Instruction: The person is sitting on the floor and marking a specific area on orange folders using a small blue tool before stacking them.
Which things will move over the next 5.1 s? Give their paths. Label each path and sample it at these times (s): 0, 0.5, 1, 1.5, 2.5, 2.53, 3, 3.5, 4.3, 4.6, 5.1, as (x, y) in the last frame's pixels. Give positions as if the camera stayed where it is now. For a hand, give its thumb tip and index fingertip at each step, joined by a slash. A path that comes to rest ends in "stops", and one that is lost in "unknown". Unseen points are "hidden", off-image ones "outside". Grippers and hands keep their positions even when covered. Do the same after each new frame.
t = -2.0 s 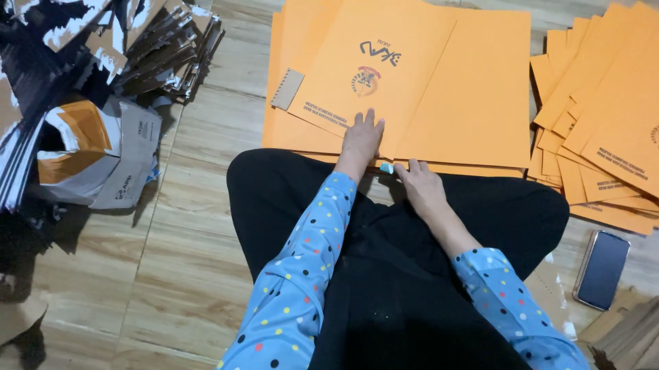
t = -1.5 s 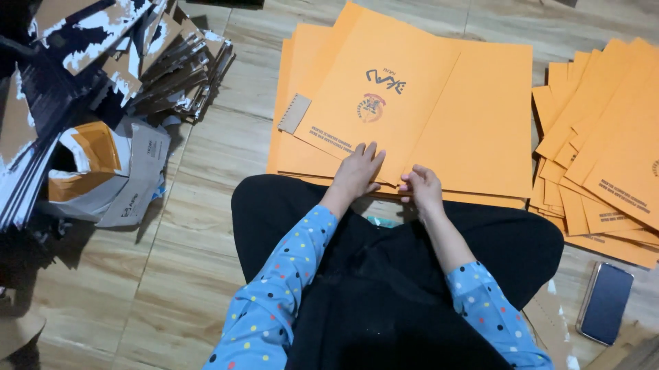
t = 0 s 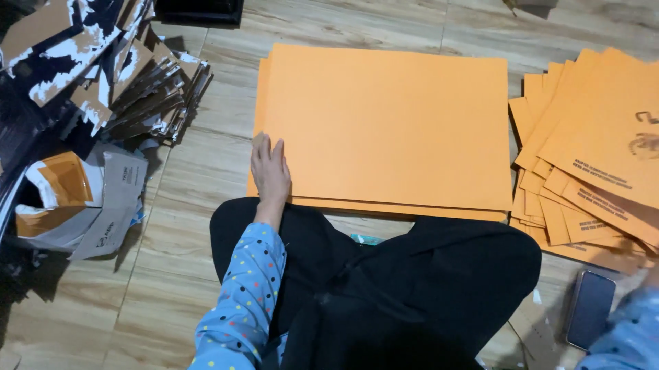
large orange folder sheet: (387, 127) (387, 127) (387, 127) (384, 117) (386, 119) (386, 118) (388, 113) (384, 115) (394, 117) (393, 117) (384, 114)
small perforated cardboard piece: (261, 144) (310, 148) (317, 152) (316, 151) (304, 145) (304, 145) (303, 152) (303, 152) (303, 152) (303, 152) (299, 142)
left hand: (284, 161)/(281, 140) (326, 171)/(330, 156) (339, 193)/(341, 172) (340, 187)/(338, 175) (321, 169)/(318, 151) (317, 169)/(315, 150) (395, 154)/(397, 146) (431, 154)/(431, 146) (408, 159)/(410, 159) (413, 170)/(413, 166) (332, 168)/(318, 139)
right hand: (643, 168)/(657, 165) (482, 167)/(513, 167) (481, 164)/(508, 164) (496, 159)/(507, 166) (513, 158)/(511, 163) (514, 157)/(512, 161) (457, 165)/(471, 151) (407, 175)/(448, 131) (456, 154)/(494, 126) (439, 133)/(473, 117) (487, 151)/(491, 138)

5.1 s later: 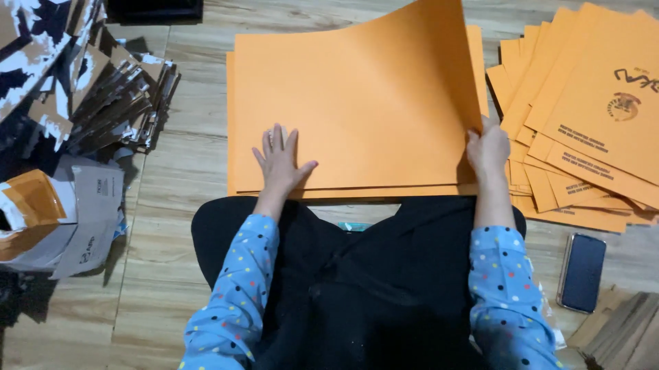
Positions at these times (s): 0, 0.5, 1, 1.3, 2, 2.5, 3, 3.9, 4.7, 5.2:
large orange folder sheet: (362, 105) (357, 101) (363, 102) (360, 102) (370, 96) (384, 56) (376, 49) (388, 111) (388, 107) (383, 105)
small perforated cardboard piece: (276, 140) (290, 170) (288, 174) (229, 151) (206, 171) (184, 191) stops
left hand: (314, 164)/(297, 134) (309, 189)/(293, 142) (291, 186)/(295, 163) (231, 158)/(234, 142) (218, 153)/(185, 135) (230, 94)/(223, 83) (236, 108)/(227, 91) (289, 158)/(275, 134) (289, 157)/(269, 131) (286, 157)/(266, 131)
right hand: (471, 136)/(474, 122) (466, 140)/(463, 115) (470, 146)/(461, 118) (469, 147)/(461, 119) (484, 131)/(482, 124) (535, 118)/(539, 106) (500, 115)/(503, 109) (534, 142)/(541, 118) (527, 140)/(534, 129) (533, 133)/(532, 119)

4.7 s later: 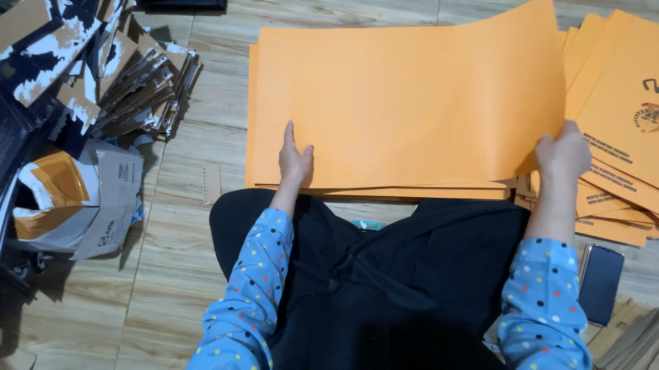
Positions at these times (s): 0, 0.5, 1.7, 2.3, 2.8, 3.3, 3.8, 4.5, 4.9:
small perforated cardboard piece: (211, 183) (211, 183) (297, 148) (297, 148) (291, 147) stops
left hand: (308, 150)/(288, 124) (305, 150)/(286, 124) (302, 159)/(295, 132) (308, 185)/(298, 135) (304, 182)/(301, 150) (299, 174)/(305, 156) stops
right hand: (553, 140)/(561, 129) (561, 133)/(561, 118) (552, 131)/(554, 117) (549, 131)/(552, 114) (549, 127)/(555, 118) (557, 131)/(557, 138) stops

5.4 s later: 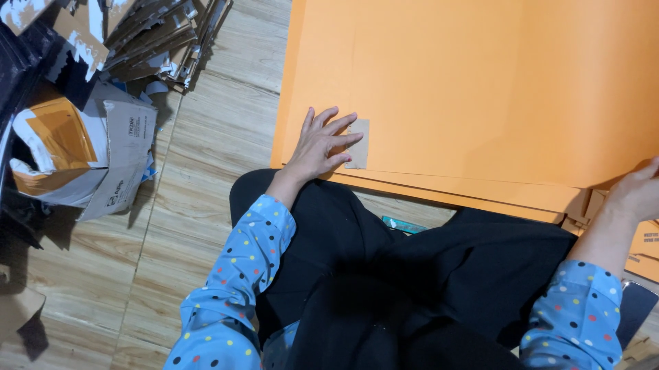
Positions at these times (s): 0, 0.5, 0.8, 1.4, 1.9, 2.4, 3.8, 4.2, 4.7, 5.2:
large orange folder sheet: (476, 84) (477, 84) (479, 84) (479, 82) (482, 79) (482, 78) (447, 88) (472, 83) (478, 83) (486, 84)
small perforated cardboard piece: (357, 144) (357, 144) (357, 144) (357, 145) (361, 147) (362, 146) (364, 148) (366, 144) (376, 145) (390, 147)
left hand: (350, 159)/(360, 138) (350, 158)/(360, 138) (350, 158)/(360, 139) (349, 159)/(360, 139) (354, 158)/(360, 146) (358, 158)/(362, 143) (364, 154)/(366, 151) (364, 155)/(368, 148) (370, 164)/(370, 152) (363, 160)/(366, 133)
right hand: outside/(655, 166) outside/(651, 165) outside/(654, 162) outside/(657, 162) outside outside (392, 168)/(387, 157) (559, 143)/(570, 121) outside (648, 187)/(650, 176)

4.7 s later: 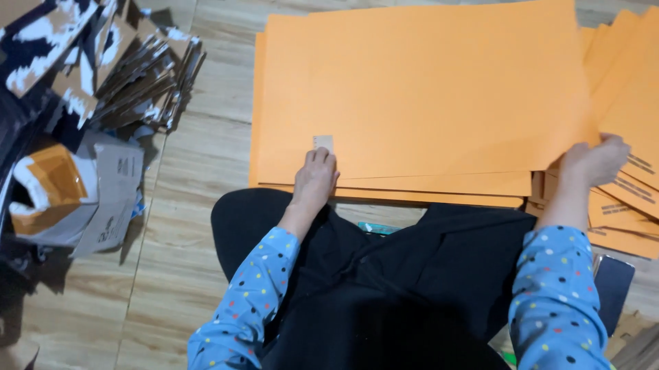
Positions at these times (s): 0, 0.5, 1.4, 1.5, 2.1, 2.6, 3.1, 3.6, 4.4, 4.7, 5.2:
large orange folder sheet: (424, 95) (428, 94) (453, 112) (461, 102) (524, 73) outside outside outside (475, 36) (445, 54) (440, 15)
small perforated cardboard piece: (323, 147) (325, 144) (286, 126) (244, 125) (237, 117) (230, 108) (312, 166) (300, 194) stops
left hand: (334, 173)/(332, 162) (329, 171)/(326, 147) (281, 138)/(271, 132) (250, 129)/(225, 126) (186, 149)/(169, 144) (224, 111)/(209, 101) (301, 154)/(257, 111) (200, 21)/(256, 26) (289, 71)/(284, 62) (290, 89)/(266, 61) (300, 69)/(296, 60)
right hand: (591, 147)/(602, 139) (581, 159)/(583, 150) (586, 176)/(606, 152) (591, 173)/(614, 145) outside outside (643, 96)/(654, 52) (595, 152)/(612, 119) (649, 110)/outside (596, 114)/(627, 97) (607, 73)/(611, 65)

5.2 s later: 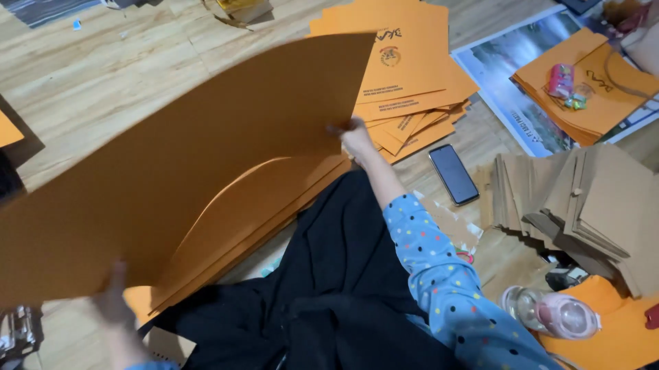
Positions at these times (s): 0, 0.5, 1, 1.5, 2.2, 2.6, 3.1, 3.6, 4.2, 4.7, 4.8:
large orange folder sheet: (201, 164) (222, 173) (229, 221) (223, 232) (221, 226) (223, 228) (224, 229) (225, 231) (224, 232) (229, 232) (230, 233)
small perforated cardboard piece: (170, 347) (170, 347) (170, 347) (170, 347) (170, 347) (170, 347) (170, 347) (170, 347) (170, 347) (170, 347) outside
left hand: (118, 267)/(112, 261) (151, 264)/(146, 265) (192, 270)/(185, 285) (223, 279)/(214, 282) (194, 288)/(191, 287) (191, 292)/(190, 292) (193, 291)/(192, 291) (194, 292)/(192, 292) (188, 295)/(189, 295) outside/(144, 352) outside
right hand: (333, 129)/(333, 122) (349, 112)/(348, 99) (243, 228)/(236, 224) (227, 287)/(223, 279) (264, 232)/(268, 190) (260, 232)/(267, 190) (255, 235)/(264, 192) (255, 235)/(263, 193) (266, 232)/(263, 193) stops

